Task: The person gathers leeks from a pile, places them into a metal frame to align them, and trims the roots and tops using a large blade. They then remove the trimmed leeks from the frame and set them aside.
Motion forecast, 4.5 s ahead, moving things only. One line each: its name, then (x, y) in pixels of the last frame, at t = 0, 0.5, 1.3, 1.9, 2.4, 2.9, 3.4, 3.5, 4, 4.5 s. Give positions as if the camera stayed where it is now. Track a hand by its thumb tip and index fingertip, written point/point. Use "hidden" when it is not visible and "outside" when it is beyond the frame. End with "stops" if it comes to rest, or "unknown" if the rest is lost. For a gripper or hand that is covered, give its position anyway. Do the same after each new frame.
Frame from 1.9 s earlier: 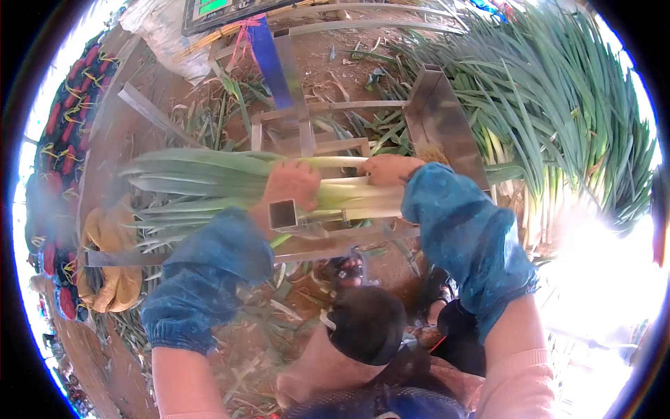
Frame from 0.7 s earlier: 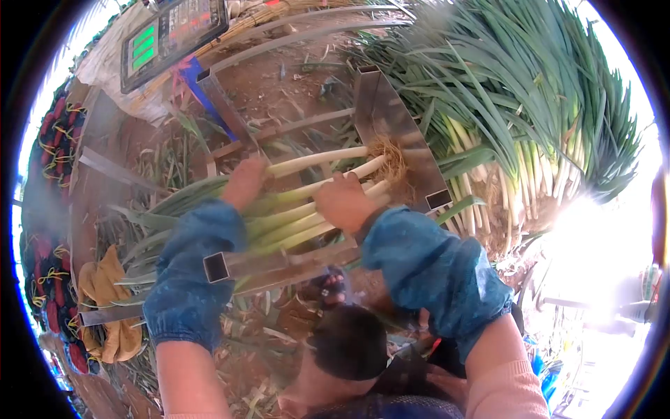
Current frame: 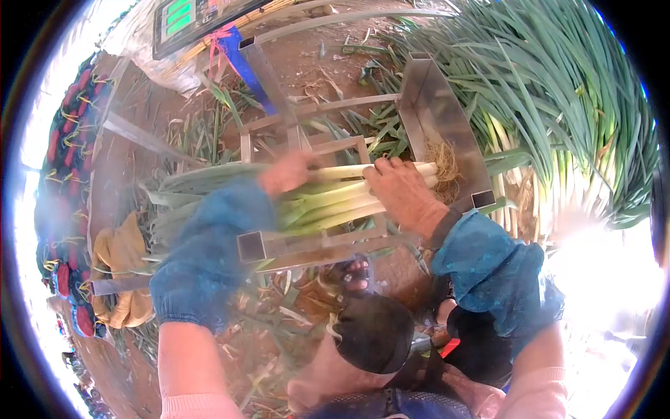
single long leek: (309, 174) (325, 172) (325, 163) (297, 169) stops
left hand: (318, 179)/(318, 168) (320, 180)/(329, 163) (322, 172)/(326, 157) (304, 158)/(309, 143) (223, 164)/(207, 118) (522, 195)/(500, 169) (519, 199)/(498, 182) (521, 199)/(501, 184) (544, 246)/(542, 230) (550, 244)/(543, 234)
right hand: (379, 188)/(376, 180) (365, 206)/(365, 189) (345, 197)/(358, 191) (570, 214)/(571, 203) (551, 234)/(557, 230) (561, 194)/(575, 188) (556, 192)/(565, 188) (553, 193)/(560, 189) (562, 208)/(559, 198) (558, 209)/(551, 202)

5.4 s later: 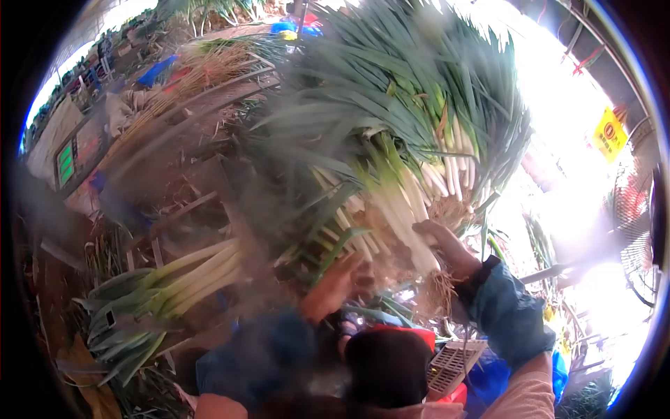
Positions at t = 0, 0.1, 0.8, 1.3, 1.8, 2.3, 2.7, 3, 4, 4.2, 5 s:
bunch of thick leeks: (385, 183) (388, 199) (403, 345) hidden (140, 259) (160, 248) (143, 235) (155, 239) (153, 245) (150, 249) (146, 246)
left hand: (361, 253)/(373, 261) (369, 257)/(387, 263) (262, 313)/(334, 261) unknown
right hand: (420, 258)/(414, 232) (435, 279)/(419, 264) outside (105, 303)/(65, 241) (207, 233)/(198, 224) (196, 227)/(194, 224) (179, 209)/(179, 207) (192, 215)/(191, 211) (194, 226)/(199, 220) (193, 227)/(198, 221) (180, 221)/(182, 214)

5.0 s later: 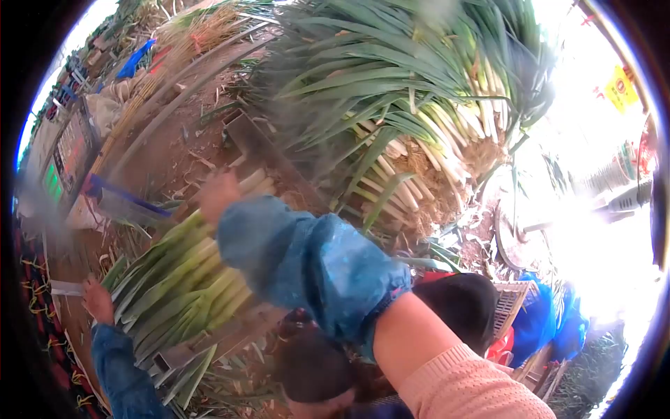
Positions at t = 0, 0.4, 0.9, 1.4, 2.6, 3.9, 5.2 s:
bunch of thick leeks: (173, 243) (196, 228) stops
small bunch of long leeks: hidden hidden (417, 128) (417, 128) (420, 184) (417, 189) (457, 199)
left hand: (98, 286)/(91, 276) (101, 334)/(84, 310) (373, 284)/(367, 261) (386, 245)/(394, 222) (435, 207)/(429, 205) (434, 197)/(423, 193) (435, 187)/(449, 184)
right hand: (210, 203)/(211, 193) (375, 144)/(353, 136) (466, 196)/(467, 182) (448, 178)/(448, 173) (433, 232)/(428, 205) (472, 305)/(466, 307) (513, 303)/(502, 266)

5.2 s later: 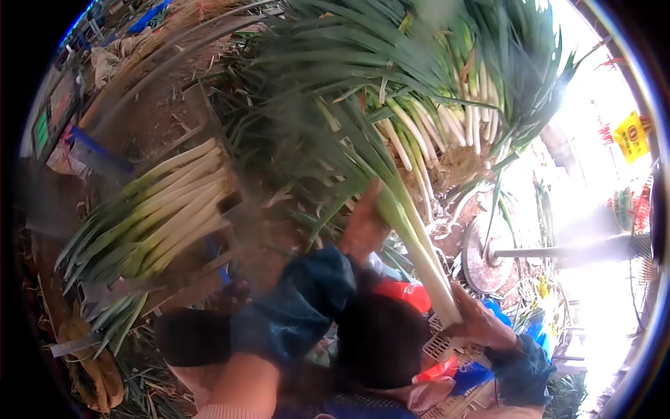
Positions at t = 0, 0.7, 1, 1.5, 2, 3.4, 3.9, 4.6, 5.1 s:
small bunch of long leeks: (385, 197) hidden hidden (103, 244) (108, 234) (125, 204) (133, 202) (138, 198) (138, 198)
right hand: (444, 335)/(442, 289) (379, 413)/(358, 404) (91, 253)/(49, 226) (175, 199)/(153, 193) (148, 220)/(134, 194) (159, 162)/(156, 148) (144, 193)/(146, 161) (116, 183)/(118, 174) (335, 178)/(342, 172)

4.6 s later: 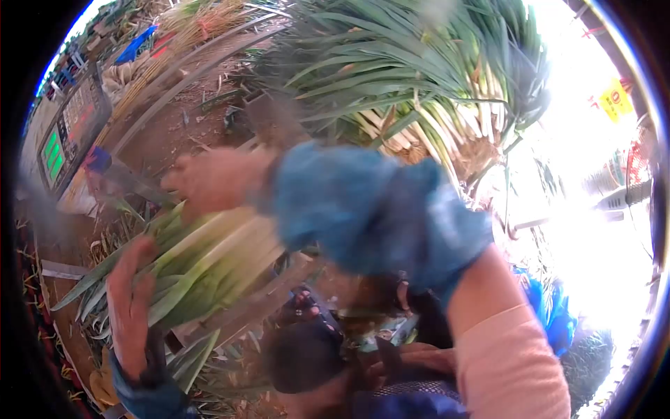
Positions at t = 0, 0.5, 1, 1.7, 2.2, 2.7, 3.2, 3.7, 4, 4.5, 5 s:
bunch of slender leeks: hidden (347, 180) (347, 180) (347, 180) (347, 180) (347, 180) (347, 180) (345, 185) (328, 210) (328, 206) (338, 190)
bent loose leek leaf: hidden (391, 219) (391, 219) (420, 220) (416, 221) (418, 224) (389, 230) (389, 230) hidden hidden hidden
left hand: (147, 272)/(148, 247) (407, 326)/(387, 307) (389, 275)/(387, 255) (339, 290)/(335, 283) (389, 252)/(393, 219) (379, 262)/(364, 252) (361, 283)/(351, 275) (374, 263)/(372, 251) (371, 229)/(375, 233) (372, 243)/(368, 244) (376, 259)/(381, 249)
right hand: (199, 201)/(193, 192) (390, 179)/(392, 173) (378, 231)/(373, 213) (419, 242)/(423, 232) (396, 239)/(393, 231) (375, 251)/(368, 235) (405, 190)/(406, 175) (385, 218)/(388, 207) (373, 242)/(376, 243) (380, 209)/(379, 206) (381, 232)/(369, 229)

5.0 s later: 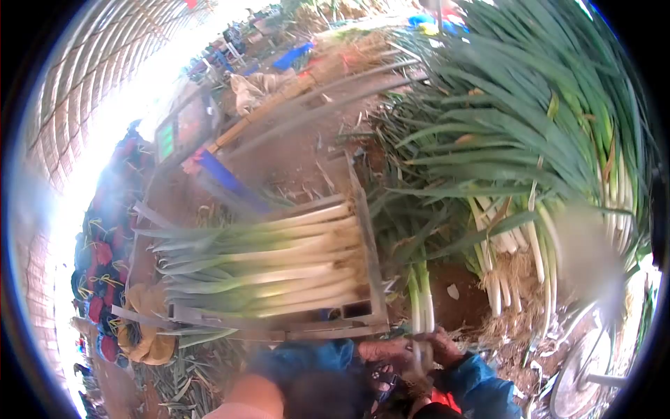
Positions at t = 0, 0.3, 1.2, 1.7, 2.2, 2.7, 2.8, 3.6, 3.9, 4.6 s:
bunch of slender leeks: (419, 274) (442, 273) (472, 287) (475, 286) (499, 304) (174, 170) (117, 226) (261, 264) (254, 273) (257, 278)
left hand: (404, 360)/(419, 353) (405, 373)/(417, 376) (494, 383)/(512, 348) (450, 314)/(470, 317) (465, 301)/(490, 281) unknown
right hand: (425, 339)/(420, 329) (471, 348)/(475, 322) (508, 414)/(515, 396) (503, 398)/(512, 372) outside/(507, 412) (193, 352)/(159, 288) (154, 282)/(142, 257) (276, 282)/(279, 258) (265, 283)/(265, 260) (267, 284)/(265, 264)

